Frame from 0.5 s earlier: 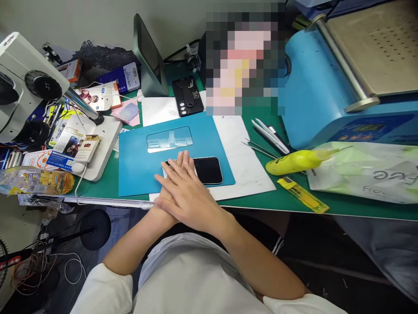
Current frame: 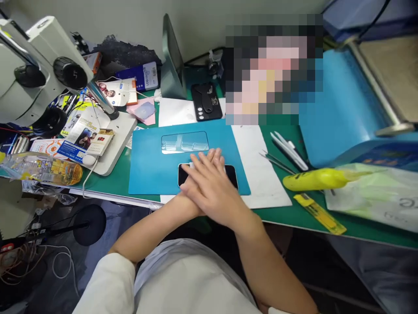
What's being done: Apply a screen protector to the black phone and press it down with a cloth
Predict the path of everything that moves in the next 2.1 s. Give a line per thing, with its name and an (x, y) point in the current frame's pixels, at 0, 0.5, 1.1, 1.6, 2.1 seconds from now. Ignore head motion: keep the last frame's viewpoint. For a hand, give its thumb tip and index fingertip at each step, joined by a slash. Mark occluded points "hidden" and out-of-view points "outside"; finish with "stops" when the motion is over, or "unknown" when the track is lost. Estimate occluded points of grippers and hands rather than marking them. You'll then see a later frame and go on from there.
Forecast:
white cleaning cloth: hidden hidden (223, 177) (229, 174) (218, 169)
left hand: (244, 179)/(236, 164) (234, 193)/(232, 166) (213, 190)/(229, 167) (187, 179)/(195, 168) (173, 170)/(180, 158)
right hand: (181, 184)/(181, 164) (182, 200)/(182, 173) (226, 194)/(216, 187) (206, 190)/(202, 174) (195, 197)/(206, 163)

